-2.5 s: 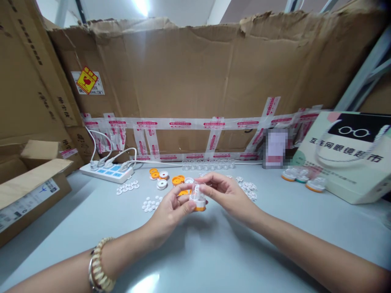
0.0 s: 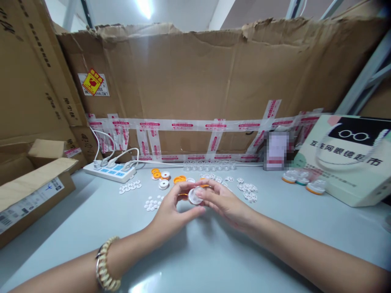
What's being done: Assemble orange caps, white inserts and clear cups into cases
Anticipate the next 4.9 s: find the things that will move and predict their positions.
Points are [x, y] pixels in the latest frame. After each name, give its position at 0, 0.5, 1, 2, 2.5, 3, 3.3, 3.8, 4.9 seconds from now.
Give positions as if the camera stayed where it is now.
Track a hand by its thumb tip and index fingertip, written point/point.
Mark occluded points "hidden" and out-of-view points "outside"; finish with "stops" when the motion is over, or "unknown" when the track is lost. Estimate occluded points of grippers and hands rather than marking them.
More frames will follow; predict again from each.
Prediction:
clear case with orange cap and white insert: [196, 195] [197, 193] [197, 195] [193, 193] [192, 195] [192, 195] [192, 203] [192, 200] [192, 195]
left hand: [202, 204]/[197, 188] [195, 189]/[198, 193] [200, 196]/[200, 197] [195, 214]/[197, 175] [189, 204]/[198, 181] [192, 206]/[197, 181] [193, 195]/[199, 187] [196, 197]/[192, 188] [193, 194]/[191, 186]
right hand: [196, 191]/[196, 185] [198, 192]/[201, 183] [196, 196]/[203, 190] [196, 199]/[188, 195] [195, 204]/[184, 200] [195, 204]/[187, 199] [193, 211]/[187, 208] [187, 211]/[181, 201] [189, 208]/[187, 196]

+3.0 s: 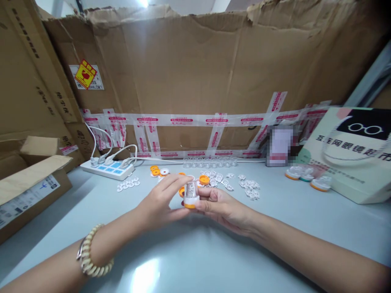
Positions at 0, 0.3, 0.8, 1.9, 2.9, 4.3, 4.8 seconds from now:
clear case with orange cap and white insert: [191, 195] [191, 203] [191, 199] [191, 194] [191, 197] [194, 187] [263, 177]
left hand: [190, 206]/[196, 179] [192, 194]/[198, 185] [195, 196]/[191, 186] [192, 193]/[190, 184] [193, 194]/[192, 178] [193, 195]/[190, 179] [185, 182]/[188, 183]
right hand: [194, 204]/[185, 199] [191, 212]/[185, 207] [185, 211]/[179, 200] [188, 208]/[185, 194] [194, 207]/[185, 203] [197, 199]/[191, 178] [254, 178]/[258, 175]

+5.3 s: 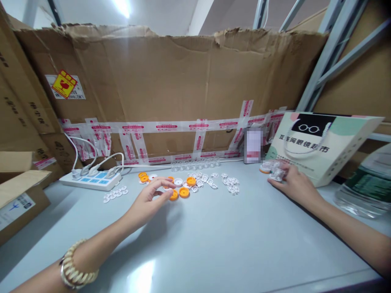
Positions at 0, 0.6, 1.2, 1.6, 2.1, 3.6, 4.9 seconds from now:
left hand: [174, 189]/[177, 189] [148, 169]/[150, 167] [116, 190]/[121, 191] [123, 190]/[125, 195] [179, 211]/[187, 209] [188, 218]/[192, 205] [106, 203]/[109, 205]
right hand: [271, 178]/[281, 168] [274, 172]/[284, 168] [210, 183]/[211, 177] [212, 188]/[212, 183] [205, 197]/[203, 193] [203, 204]/[200, 205] [203, 206]/[202, 208]

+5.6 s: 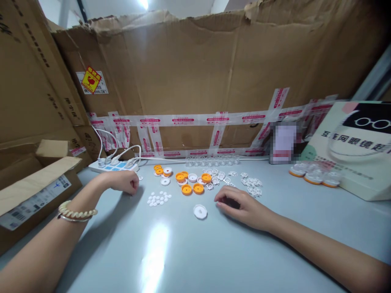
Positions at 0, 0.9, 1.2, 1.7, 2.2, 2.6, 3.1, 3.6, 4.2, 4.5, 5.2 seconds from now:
round white insert disc: [200, 212] [200, 211] [198, 206] stops
left hand: [132, 193]/[133, 194] [188, 198]/[188, 202] [194, 200]/[194, 202] [196, 204]/[198, 207] [193, 206]/[200, 207] [194, 208]/[201, 205] [194, 210]/[200, 208] [194, 211]/[199, 206] [194, 207]/[199, 210] [186, 198]/[194, 200] [162, 193]/[164, 194]
right hand: [219, 204]/[218, 206] [206, 221]/[202, 207] [201, 212]/[199, 202] [201, 213]/[199, 201] [203, 209]/[200, 204] [203, 209]/[198, 203] [203, 210]/[198, 204] [203, 210]/[198, 204] [203, 210]/[201, 209] [203, 209]/[201, 209] [203, 209]/[200, 203]

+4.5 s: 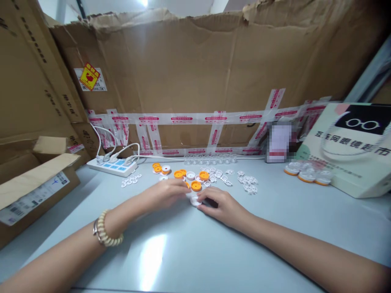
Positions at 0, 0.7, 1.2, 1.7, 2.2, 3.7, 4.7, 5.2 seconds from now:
tiny white gear: hidden [164, 189] [186, 188] [195, 200] hidden hidden hidden hidden
tiny white gear: hidden hidden hidden hidden hidden hidden [169, 191] [200, 195]
left hand: [185, 193]/[192, 195] [161, 189]/[163, 190] [182, 190]/[185, 193] [193, 199]/[195, 203] [177, 179]/[182, 180] [158, 193]/[163, 197] [161, 195]/[166, 197] [199, 198]/[201, 195]
right hand: [201, 205]/[199, 204] [201, 205]/[198, 199] [201, 205]/[198, 199] [201, 205]/[198, 199] [202, 205]/[198, 198] [205, 199]/[201, 195] [206, 198]/[202, 196] [203, 201]/[198, 197]

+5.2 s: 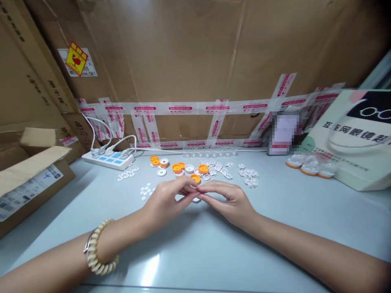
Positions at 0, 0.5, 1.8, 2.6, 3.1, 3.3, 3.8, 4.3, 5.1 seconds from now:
round white insert disc: [196, 199] [195, 196] [195, 197] [195, 197] [196, 197] [198, 193] [202, 189] [203, 190] [204, 192]
orange cap: [183, 180] [183, 180] [183, 180] [183, 181] [185, 177] [187, 180] [193, 183] [196, 186] [200, 190]
left hand: [196, 194]/[198, 191] [191, 203]/[195, 197] [188, 198]/[193, 201] [184, 181]/[179, 178] [186, 178]/[186, 167] [185, 182]/[192, 171] [192, 188]/[197, 177] [191, 190]/[200, 179] [194, 196]/[204, 182]
right hand: [201, 197]/[195, 193] [203, 191]/[199, 193] [204, 200]/[196, 200] [197, 208]/[196, 190] [196, 204]/[196, 195] [199, 201]/[197, 192] [201, 198]/[197, 183] [202, 197]/[195, 184] [201, 198]/[193, 187]

